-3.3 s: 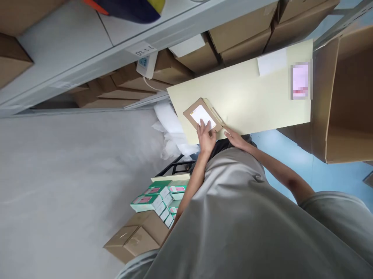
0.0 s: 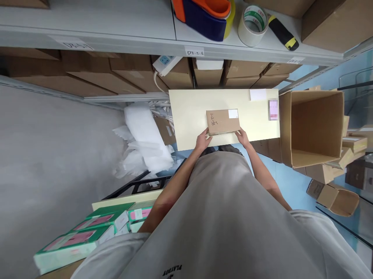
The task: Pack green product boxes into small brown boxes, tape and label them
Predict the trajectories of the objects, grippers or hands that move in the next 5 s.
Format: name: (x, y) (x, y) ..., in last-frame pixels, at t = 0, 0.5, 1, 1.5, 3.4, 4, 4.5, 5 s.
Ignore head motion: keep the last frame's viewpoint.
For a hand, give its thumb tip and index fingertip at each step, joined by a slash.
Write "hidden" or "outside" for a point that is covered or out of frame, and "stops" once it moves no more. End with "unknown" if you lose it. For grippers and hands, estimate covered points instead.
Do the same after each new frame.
small brown taped box: (223, 122) (228, 126) (229, 122) (236, 120) stops
white adhesive label: (258, 95) (258, 95) (258, 95) (258, 95) (246, 91) (241, 93) (243, 94) (249, 96)
left hand: (212, 136)/(210, 126) (218, 131)/(215, 123) (224, 130)/(216, 124) (227, 120)/(225, 123) (240, 88)/(236, 93) (236, 90)/(235, 94) (237, 92)/(237, 95) (239, 96)/(234, 103)

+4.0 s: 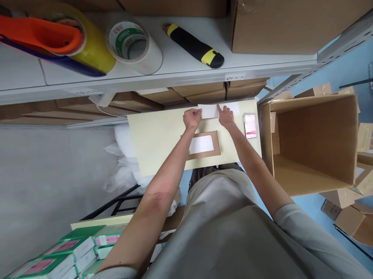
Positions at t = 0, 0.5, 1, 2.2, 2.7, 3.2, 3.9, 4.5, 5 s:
white adhesive label: (209, 111) (209, 112) (191, 127) (191, 171) (195, 182) (196, 193) (172, 182) (94, 202) (70, 193)
left hand: (201, 109)/(200, 114) (199, 112)/(201, 116) (177, 129)/(180, 134) (204, 181)/(207, 166) (203, 192)/(206, 177) (204, 198)/(201, 179) (169, 192)/(178, 178) (84, 211)/(115, 193) (64, 194)/(84, 189)
right hand: (218, 116)/(217, 104) (218, 116)/(218, 105) (214, 115)/(212, 120) (203, 178)/(205, 169) (202, 192)/(208, 182) (196, 194)/(201, 188) (171, 186)/(180, 184) (109, 199)/(112, 202) (94, 187)/(95, 187)

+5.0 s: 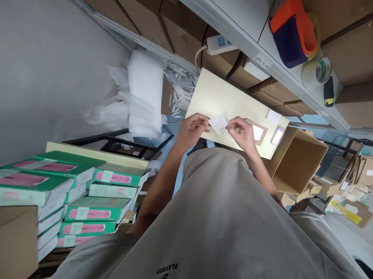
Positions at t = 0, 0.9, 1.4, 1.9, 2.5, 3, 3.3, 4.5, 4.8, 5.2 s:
white adhesive label: (216, 124) (137, 120) (182, 112) (241, 123) (257, 133) (269, 140) (268, 142) (263, 152) (263, 145) (265, 140)
label backing paper: (222, 122) (172, 64) hidden hidden hidden hidden hidden hidden hidden hidden
left hand: (212, 122)/(208, 124) (132, 121)/(132, 125) (175, 114)/(170, 116) (237, 122)/(229, 124) (254, 130)/(247, 131) (266, 148)/(265, 147) (263, 150)/(263, 150) (253, 158)/(255, 159) (250, 147)/(250, 146) (256, 137)/(249, 136)
right hand: (228, 128)/(227, 128) (176, 80)/(178, 85) (205, 115)/(206, 116) (244, 133)/(240, 133) (260, 147)/(253, 147) (271, 143)/(264, 144) (274, 143)/(265, 146) (268, 145)/(266, 144) (272, 142)/(271, 144) (273, 149)/(272, 151)

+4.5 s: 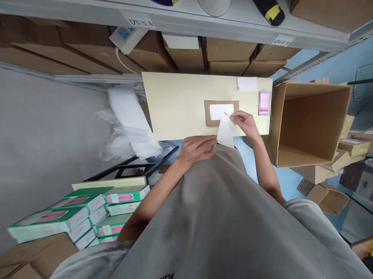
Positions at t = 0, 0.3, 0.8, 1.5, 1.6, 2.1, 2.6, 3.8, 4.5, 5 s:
white adhesive label: (226, 130) (224, 122) (218, 115) (224, 113) (223, 111) (221, 111) stops
left hand: (212, 142)/(216, 143) (204, 131)/(207, 129) (208, 116)/(208, 118) (210, 115)/(210, 118) (210, 113)/(211, 116) (209, 113)/(210, 116) (209, 113)/(210, 116) (212, 111)/(210, 116) (214, 111)/(210, 116) (211, 113)/(208, 117)
right hand: (229, 119)/(230, 119) (237, 114)/(237, 116) (223, 123)/(221, 125) (236, 111)/(236, 115) (236, 109)/(236, 113) (233, 112)/(232, 112) (233, 111)/(233, 113) (233, 111)/(232, 113) (222, 104)/(229, 106) (219, 108)/(226, 100)

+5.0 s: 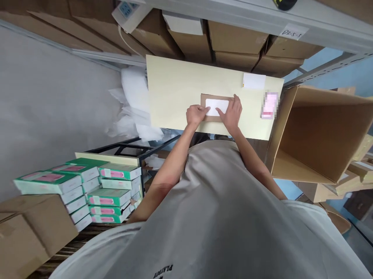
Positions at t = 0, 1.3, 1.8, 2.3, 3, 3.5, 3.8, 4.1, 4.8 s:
left hand: (208, 108)/(205, 112) (215, 126)/(215, 110) (215, 132)/(218, 112) (214, 131)/(218, 109) (208, 129)/(218, 113) (206, 124)/(216, 112) (208, 124)/(217, 112) (209, 125)/(218, 111) (209, 128)/(217, 114)
right hand: (217, 105)/(227, 97) (218, 111)/(230, 103) (220, 112)/(229, 104) (221, 117)/(225, 107) (215, 116)/(217, 105) (218, 121)/(219, 110) (216, 122)/(217, 111) (215, 121)/(217, 110) (221, 125)/(226, 112)

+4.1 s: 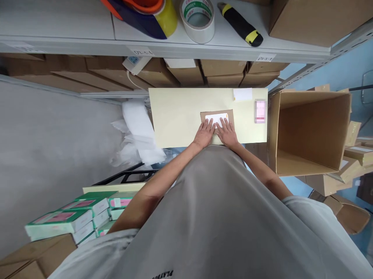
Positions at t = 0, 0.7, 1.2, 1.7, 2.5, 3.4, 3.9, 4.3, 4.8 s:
small brown taped box: (217, 121) (217, 121) (218, 122) (220, 131) (267, 144) (296, 130) (276, 120) (273, 116) (284, 115)
white adhesive label: (217, 120) (217, 120) (216, 118) hidden hidden (299, 130) hidden hidden hidden
left hand: (211, 136)/(216, 123) (211, 139)/(216, 126) (208, 139)/(206, 133) (207, 133)/(208, 132) (248, 141)/(245, 139) (291, 126)/(290, 124) (271, 118)/(272, 115) (270, 120)/(269, 118) (280, 132)/(281, 128)
right hand: (216, 132)/(215, 123) (222, 135)/(224, 122) (230, 130)/(231, 126) (233, 132)/(234, 131) (279, 146)/(278, 147) (288, 140)/(286, 141) (271, 126)/(269, 127) unknown

